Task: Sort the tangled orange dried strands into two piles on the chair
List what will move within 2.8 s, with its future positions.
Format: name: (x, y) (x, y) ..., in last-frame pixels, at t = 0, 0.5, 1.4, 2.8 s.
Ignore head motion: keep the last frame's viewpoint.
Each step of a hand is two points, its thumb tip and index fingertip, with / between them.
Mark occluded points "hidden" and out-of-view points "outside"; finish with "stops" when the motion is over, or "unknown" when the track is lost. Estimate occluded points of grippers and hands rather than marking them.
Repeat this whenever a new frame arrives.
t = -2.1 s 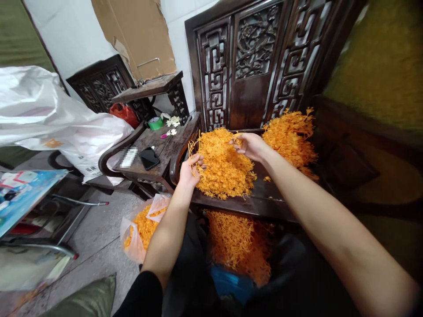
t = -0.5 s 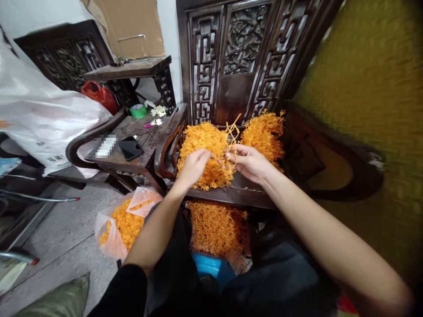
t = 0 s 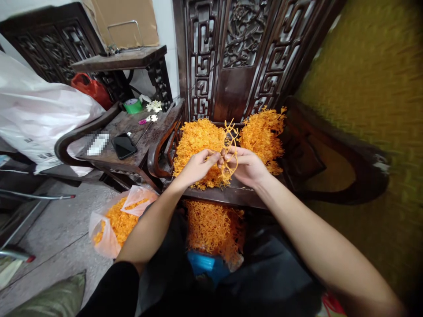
bare orange branching stem: (229, 150) (264, 138) (231, 140) (191, 124)
left hand: (222, 153)/(220, 162) (209, 141)/(206, 154) (224, 146)/(222, 143) (204, 129)/(198, 139)
right hand: (224, 158)/(224, 157) (248, 143)/(253, 143) (224, 157)/(225, 150) (230, 157)/(226, 159)

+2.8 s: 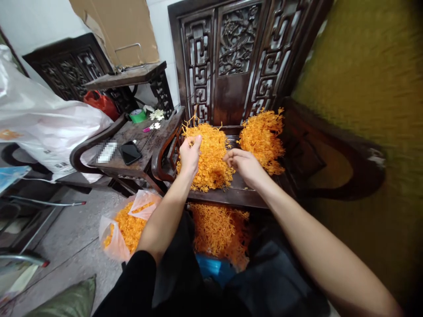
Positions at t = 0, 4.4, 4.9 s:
left hand: (201, 134)/(197, 144) (163, 266)/(157, 270) (232, 163)/(236, 173)

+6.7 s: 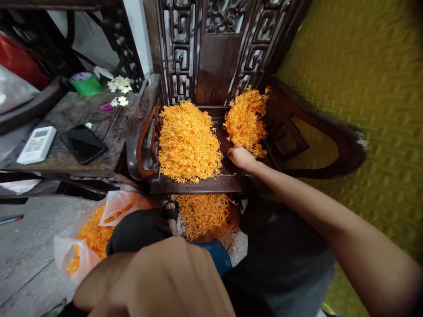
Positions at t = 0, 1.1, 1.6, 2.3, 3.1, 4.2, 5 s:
tangled bunch of orange sprigs: (247, 122) (249, 123) (261, 130) (252, 122) (252, 130) (271, 126) (263, 130)
orange flowering sprig: hidden hidden hidden hidden hidden outside (196, 209)
right hand: (228, 155)/(228, 155) (254, 132)/(258, 132) (269, 130)/(264, 133) (267, 132)/(265, 124) (267, 100)/(260, 103) unknown

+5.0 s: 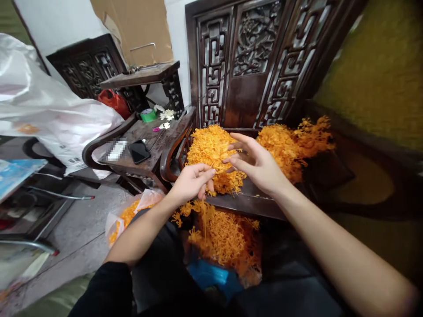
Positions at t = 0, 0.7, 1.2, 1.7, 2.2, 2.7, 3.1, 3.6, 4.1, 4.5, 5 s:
orange flowering sprig: (198, 201) (195, 209) (190, 209) (191, 198) (183, 205) (202, 176) (206, 181) (205, 181) (203, 178) (213, 187) (205, 182)
left hand: (216, 169)/(212, 178) (209, 167)/(206, 177) (206, 164)/(201, 174) (198, 152)/(196, 161) (196, 154)/(196, 160) (196, 148)/(205, 147) (202, 148)/(210, 150) (204, 153)/(206, 148) (194, 141)/(194, 140) (221, 169)/(216, 163) (211, 155)/(205, 164)
right hand: (228, 160)/(228, 134) (200, 175)/(208, 165) (229, 131)/(233, 135) (200, 136)/(204, 145) (220, 135)/(225, 137) unknown

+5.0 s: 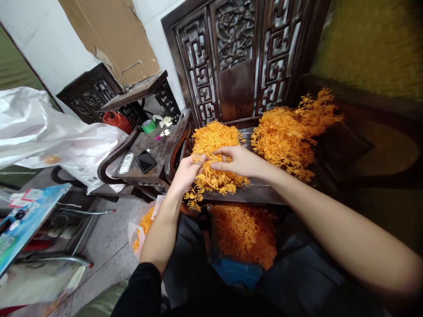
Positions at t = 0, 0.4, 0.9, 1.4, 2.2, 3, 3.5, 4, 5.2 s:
orange flowering sprig: (208, 180) (204, 189) (198, 201) (203, 174) (186, 175) (203, 176) (188, 172) (198, 161) (187, 150)
left hand: (208, 154)/(206, 164) (208, 157)/(205, 169) (216, 171)/(210, 181) (204, 152)/(203, 161) (186, 152)/(183, 159) (200, 151)/(195, 161) (186, 149)/(183, 154) (201, 139)/(200, 147) (181, 133)/(181, 146)
right hand: (209, 164)/(212, 155) (212, 163)/(209, 141) (247, 112)/(246, 129) (226, 138)/(223, 143) (243, 126)/(247, 130) (207, 155)/(211, 144) (257, 119)/(259, 126) unknown

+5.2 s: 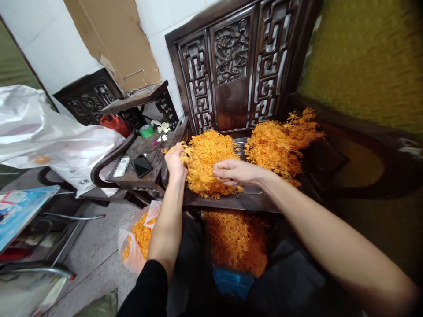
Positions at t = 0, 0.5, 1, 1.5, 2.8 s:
orange flowering sprig: (185, 157) (201, 159) (199, 154) (199, 153) (184, 152)
left hand: (180, 141)/(180, 153) (199, 146)/(201, 152) (201, 148)/(204, 151) (201, 148)/(206, 151) (187, 140)/(187, 150)
right hand: (213, 173)/(225, 178) (220, 152)/(213, 148) (220, 149)/(222, 155) (239, 132)/(243, 137) (225, 146)/(222, 143)

